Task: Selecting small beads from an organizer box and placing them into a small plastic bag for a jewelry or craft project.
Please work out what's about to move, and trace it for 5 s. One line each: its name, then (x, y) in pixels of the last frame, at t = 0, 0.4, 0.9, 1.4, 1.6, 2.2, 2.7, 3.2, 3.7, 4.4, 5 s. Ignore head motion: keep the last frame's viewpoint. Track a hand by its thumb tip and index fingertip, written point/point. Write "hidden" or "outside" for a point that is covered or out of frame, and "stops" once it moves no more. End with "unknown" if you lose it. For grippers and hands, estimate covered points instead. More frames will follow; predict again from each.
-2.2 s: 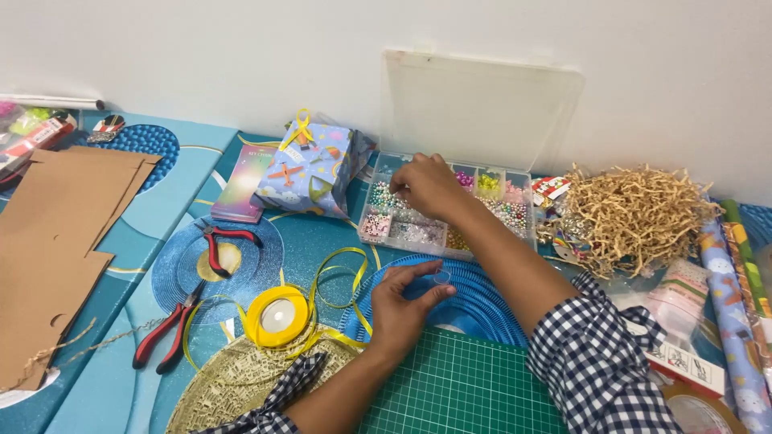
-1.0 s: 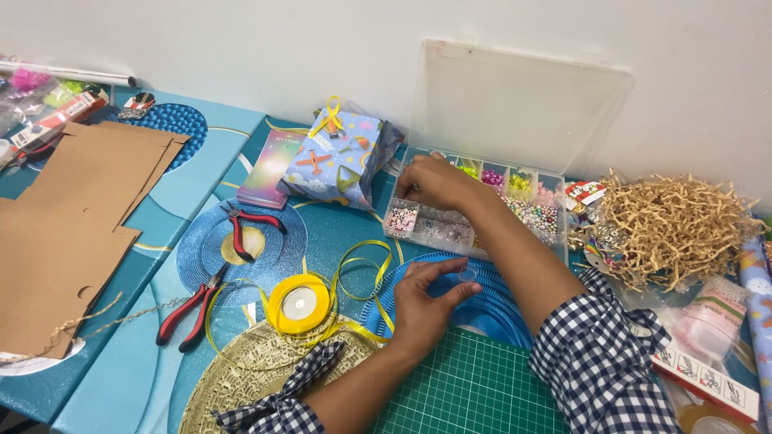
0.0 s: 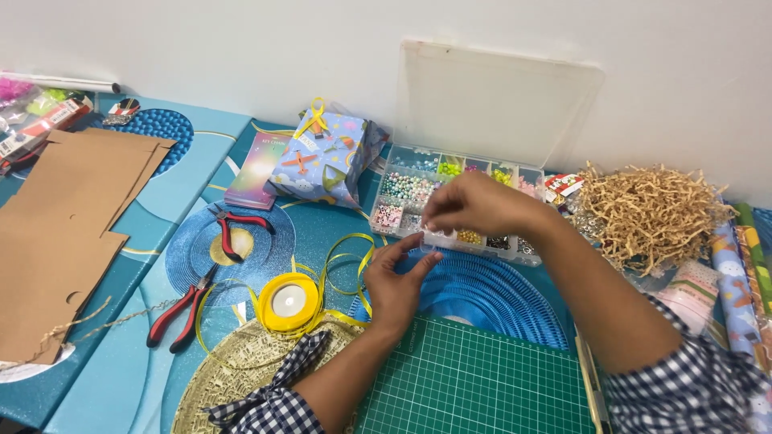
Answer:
small clear plastic bag: (422, 251) (428, 249) (429, 250) (428, 251) (428, 249) (395, 237) (386, 228) (387, 245) (404, 234) (400, 229) (407, 229)
small bead: hidden hidden hidden hidden hidden hidden hidden hidden (412, 161) (421, 205) hidden
left hand: (438, 256)/(420, 237) (442, 258)/(426, 236) (443, 258)/(425, 234) (444, 258)/(426, 233) (442, 257)/(424, 232) (419, 237)/(396, 216) (400, 226)/(384, 212) (367, 240)/(396, 215) (403, 238)/(407, 212) (420, 231)/(395, 199) (422, 235)/(402, 208)
right hand: (429, 226)/(422, 225) (438, 243)/(434, 242) (443, 247)/(437, 243) (427, 240)/(432, 242) (424, 235)/(425, 236) (393, 187)/(387, 186) (385, 191)/(382, 190) (390, 180)/(389, 180) (415, 163)/(412, 158) (422, 205)/(419, 202) (416, 216)/(415, 211)

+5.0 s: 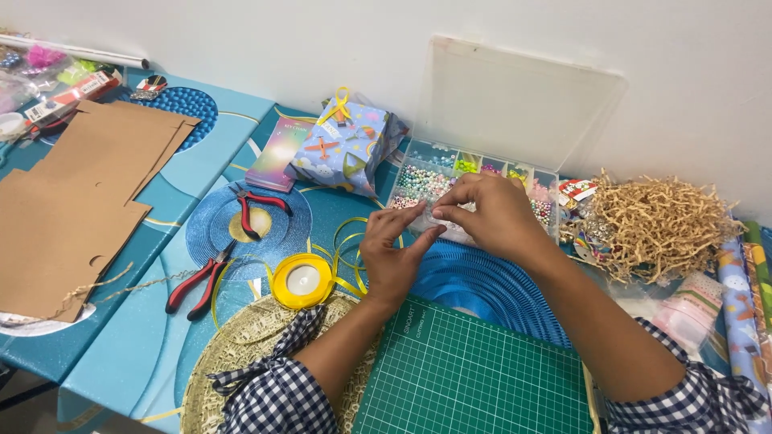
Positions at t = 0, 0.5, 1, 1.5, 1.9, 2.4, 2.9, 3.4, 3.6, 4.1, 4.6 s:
small clear plastic bag: (426, 221) (427, 221) (426, 222) (407, 218) (387, 204) (405, 211) (418, 216) (419, 217) (419, 218) (420, 223) (416, 217)
small bead: hidden hidden hidden hidden hidden (407, 166) (437, 187) hidden hidden hidden hidden
left hand: (441, 227)/(423, 199) (443, 227)/(424, 199) (443, 228)/(424, 200) (429, 221)/(407, 199) (397, 197)/(384, 186) (428, 216)/(404, 192) (434, 223)/(414, 196) (433, 222)/(413, 199) (434, 222)/(414, 199) (438, 229)/(417, 208) (429, 225)/(408, 204)
right hand: (436, 208)/(435, 204) (442, 207)/(437, 205) (436, 206)/(437, 211) (416, 173)/(416, 172) (402, 183)/(400, 182) (410, 166)/(410, 164) (439, 182)/(431, 190) (419, 201)/(416, 193) (421, 201)/(416, 194) (424, 180)/(422, 168) (402, 178)/(402, 178)

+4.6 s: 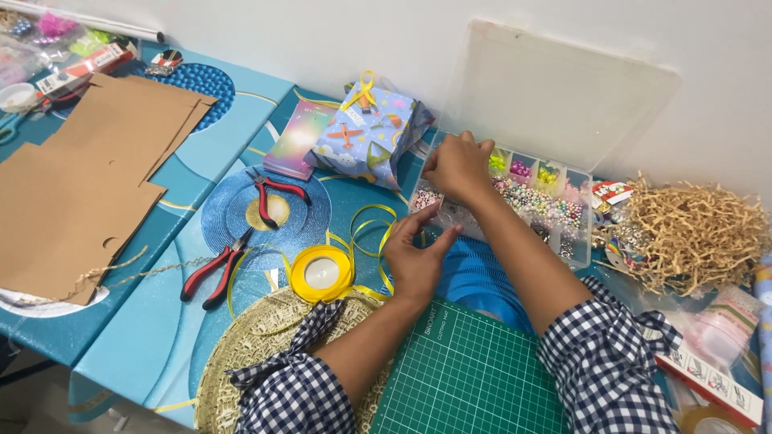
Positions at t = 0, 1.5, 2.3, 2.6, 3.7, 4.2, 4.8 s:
small clear plastic bag: (444, 218) (459, 229) (446, 221) (424, 200) (406, 190) stops
left hand: (458, 228)/(436, 204) (472, 237)/(455, 210) (464, 230)/(443, 204) (443, 203)/(416, 182) (429, 190)/(401, 172) stops
right hand: (428, 175)/(427, 174) (469, 223)/(469, 217) (494, 210)/(494, 198) (528, 205)/(529, 195) (426, 188)/(423, 193) (425, 195)/(424, 193) (438, 187)/(443, 180)

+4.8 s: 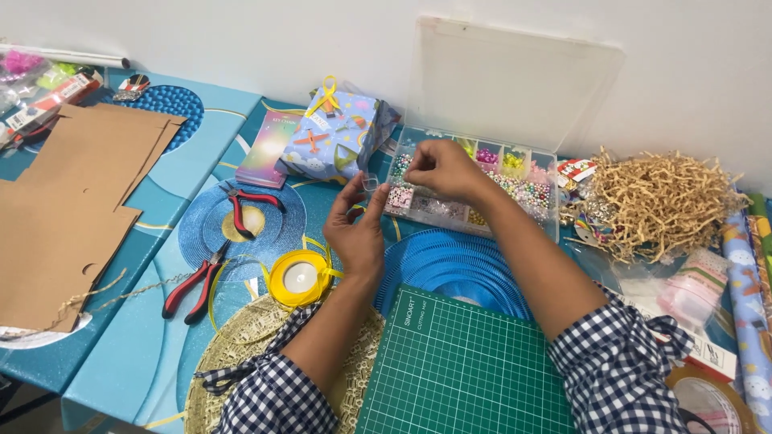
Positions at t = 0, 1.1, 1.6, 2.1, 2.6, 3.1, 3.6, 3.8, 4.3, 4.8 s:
small clear plastic bag: (368, 188) (369, 192) (370, 192) (371, 192) (388, 194) (368, 190) (373, 191) stops
left hand: (388, 186)/(363, 173) (387, 189)/(363, 176) (388, 189)/(363, 177) (388, 190)/(365, 177) (402, 197)/(379, 180) (385, 189)/(361, 175) (388, 190)/(366, 175) stops
right hand: (405, 183)/(409, 175) (403, 187)/(396, 184) (403, 171)/(399, 163) (404, 177)/(401, 170) (407, 186)/(397, 177) (410, 190)/(407, 180) (406, 191)/(404, 190) (401, 193)/(400, 196) (394, 193)/(393, 187) (395, 174)/(395, 171)

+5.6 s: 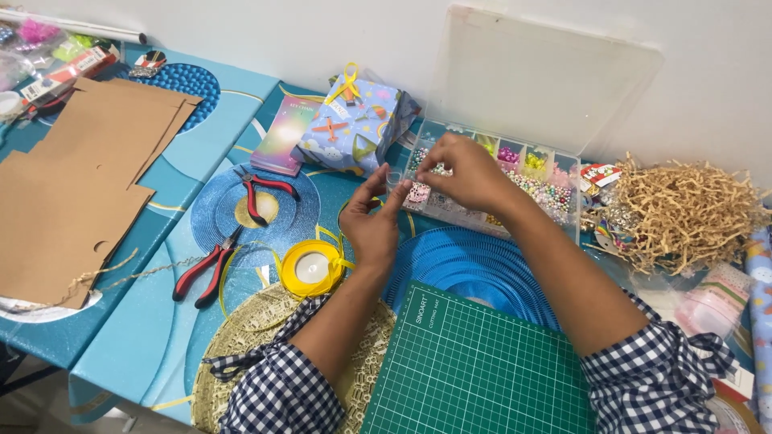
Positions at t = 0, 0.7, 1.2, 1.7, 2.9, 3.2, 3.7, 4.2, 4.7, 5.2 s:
right hand: (421, 176)/(419, 175) (411, 192)/(409, 187) (416, 194)/(417, 192) (415, 202)/(415, 192) (411, 202)/(414, 189) (414, 196)/(416, 186) (410, 195)/(414, 185) (411, 200)/(413, 190) (414, 195)/(415, 191) (414, 193)/(414, 196)

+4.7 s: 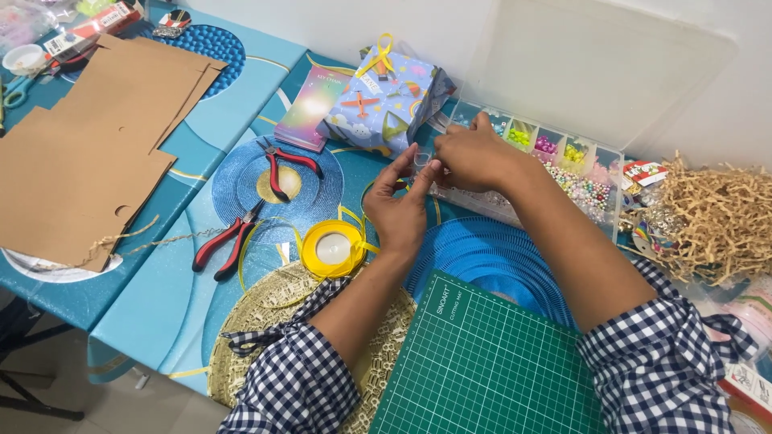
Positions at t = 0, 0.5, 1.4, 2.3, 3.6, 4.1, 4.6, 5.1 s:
right hand: (444, 179)/(445, 175) (443, 176)/(443, 181) (449, 181)/(446, 186) (443, 182)/(440, 180) (446, 182)/(446, 185) (439, 148)/(435, 143) (474, 151)/(463, 155) (463, 164)/(456, 186)

